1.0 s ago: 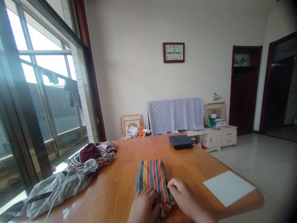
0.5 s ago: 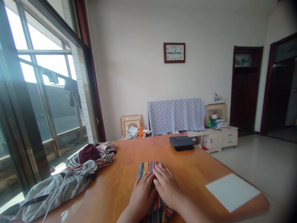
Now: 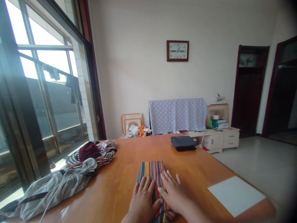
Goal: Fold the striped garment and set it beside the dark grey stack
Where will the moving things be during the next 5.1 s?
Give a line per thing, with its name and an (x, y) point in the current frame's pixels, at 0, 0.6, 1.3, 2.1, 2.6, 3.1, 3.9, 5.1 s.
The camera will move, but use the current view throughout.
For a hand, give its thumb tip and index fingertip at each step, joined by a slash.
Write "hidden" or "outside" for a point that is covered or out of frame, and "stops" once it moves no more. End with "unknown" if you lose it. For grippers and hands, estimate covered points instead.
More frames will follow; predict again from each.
multicolored striped garment: (155, 189) (152, 193) (153, 188) (155, 189) (160, 188) (162, 189) (163, 177) (161, 187)
right hand: (160, 188)/(160, 173) (161, 189)/(158, 179) (162, 189)/(159, 178) (166, 176)/(162, 174) (169, 167)/(161, 178) (169, 165)/(165, 169) (173, 172)/(171, 155) (176, 178)/(173, 169)

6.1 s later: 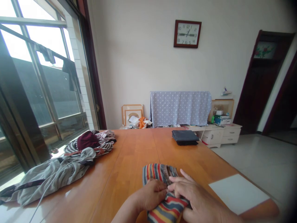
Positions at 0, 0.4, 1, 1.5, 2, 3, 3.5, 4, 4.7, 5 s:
multicolored striped garment: (162, 193) (162, 194) (163, 191) (164, 191) (162, 187) (161, 179) (160, 179) (160, 178) (158, 182) (159, 181)
left hand: (171, 193)/(171, 198) (162, 172)/(164, 167) (162, 172)/(163, 165) (169, 172)/(169, 168) (157, 169)/(164, 172) (152, 166)/(152, 165) (150, 166)/(150, 167) (150, 166)/(150, 165) (147, 170)/(145, 172) (154, 182)/(146, 170)
right hand: (185, 209)/(176, 205) (183, 208)/(178, 206) (181, 205)/(178, 202) (180, 203)/(178, 199) (169, 178)/(167, 178) (172, 164)/(171, 162) (174, 163)/(174, 163) (172, 163)/(168, 158) (157, 172)/(157, 165) (157, 173)/(157, 165)

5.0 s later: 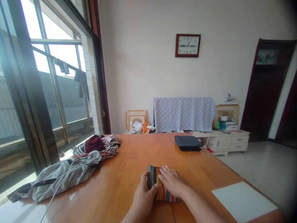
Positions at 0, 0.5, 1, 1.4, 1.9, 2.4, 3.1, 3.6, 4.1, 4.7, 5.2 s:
multicolored striped garment: (161, 185) (159, 186) (163, 184) (161, 181) (161, 180) (164, 184) (165, 185) (168, 183) (167, 181) (164, 175) (165, 179)
left hand: (156, 185)/(149, 173) (156, 176)/(156, 170) (166, 184)/(164, 172) (160, 180)/(161, 172) (163, 181)/(163, 173) (162, 181)/(158, 171) (162, 181)/(158, 171) (164, 179)/(164, 170) (167, 202)/(168, 179) (163, 184)/(163, 175) (170, 192)/(167, 178)
right hand: (160, 176)/(160, 169) (160, 177)/(160, 169) (163, 178)/(160, 169) (163, 176)/(161, 167) (163, 175)/(162, 167) (165, 176)/(167, 167) (171, 179)/(173, 170) (179, 173)/(175, 169) (183, 171)/(177, 169) (189, 168)/(182, 171) (175, 167)/(171, 173)

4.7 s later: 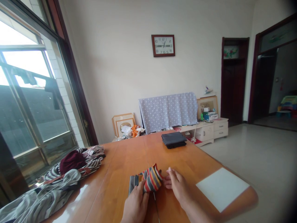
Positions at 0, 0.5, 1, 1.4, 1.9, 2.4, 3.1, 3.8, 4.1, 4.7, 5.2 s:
multicolored striped garment: (148, 181) (148, 186) (147, 191) (147, 193) (149, 193) (148, 194) (144, 194) (146, 193) (145, 193) (144, 193) (147, 193)
left hand: (146, 193)/(147, 182) (153, 200)/(151, 184) (133, 181)/(133, 176) (146, 173)/(146, 174) (146, 175)/(147, 177) (147, 174)/(147, 179) (139, 172)/(139, 176) (131, 172)/(132, 176) (130, 180)/(131, 187) (132, 198)/(129, 183) (150, 180)/(150, 176)
right hand: (171, 168)/(166, 172) (157, 171)/(155, 178) (158, 183)/(157, 181) (160, 182)/(158, 180) (161, 182)/(159, 180) (158, 173)/(156, 165) (144, 186)/(146, 175) (144, 183)/(149, 173) unknown

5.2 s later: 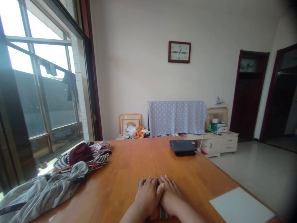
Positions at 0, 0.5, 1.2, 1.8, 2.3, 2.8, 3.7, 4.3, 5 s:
multicolored striped garment: (157, 199) (158, 198) (159, 198) (159, 197) (159, 199) (159, 199) (169, 191) (193, 169) (195, 160)
left hand: (163, 186)/(161, 182) (161, 187)/(157, 182) (138, 183)/(138, 183) (144, 184)/(139, 191) (149, 190)/(140, 186) (149, 186)/(147, 183) (158, 178)/(159, 177) (181, 159)/(178, 158) (186, 156)/(182, 153)
right hand: (157, 188)/(156, 178) (158, 186)/(157, 178) (175, 178)/(173, 173) (176, 182)/(174, 184) (170, 186)/(173, 188) (171, 185)/(173, 189) (181, 180)/(176, 176) (203, 161)/(199, 156) (202, 153)/(202, 151)

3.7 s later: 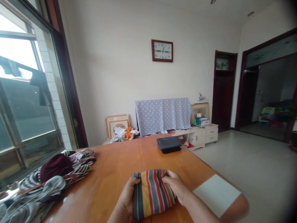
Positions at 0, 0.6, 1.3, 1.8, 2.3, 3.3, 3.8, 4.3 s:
multicolored striped garment: (153, 193) (177, 165) (179, 156) (178, 155) (178, 155) (176, 156) stops
left hand: (141, 181)/(143, 180) (166, 158)/(164, 157) (171, 153)/(168, 152) (171, 153)/(170, 152) (171, 152)/(170, 151) (177, 156)/(173, 151) (178, 156)/(172, 152) (178, 158)/(175, 154)
right hand: (164, 180)/(160, 176) (186, 156)/(183, 152) (186, 148)/(186, 146) (185, 147)/(185, 147) (185, 147)/(185, 147) (176, 152)/(174, 149) stops

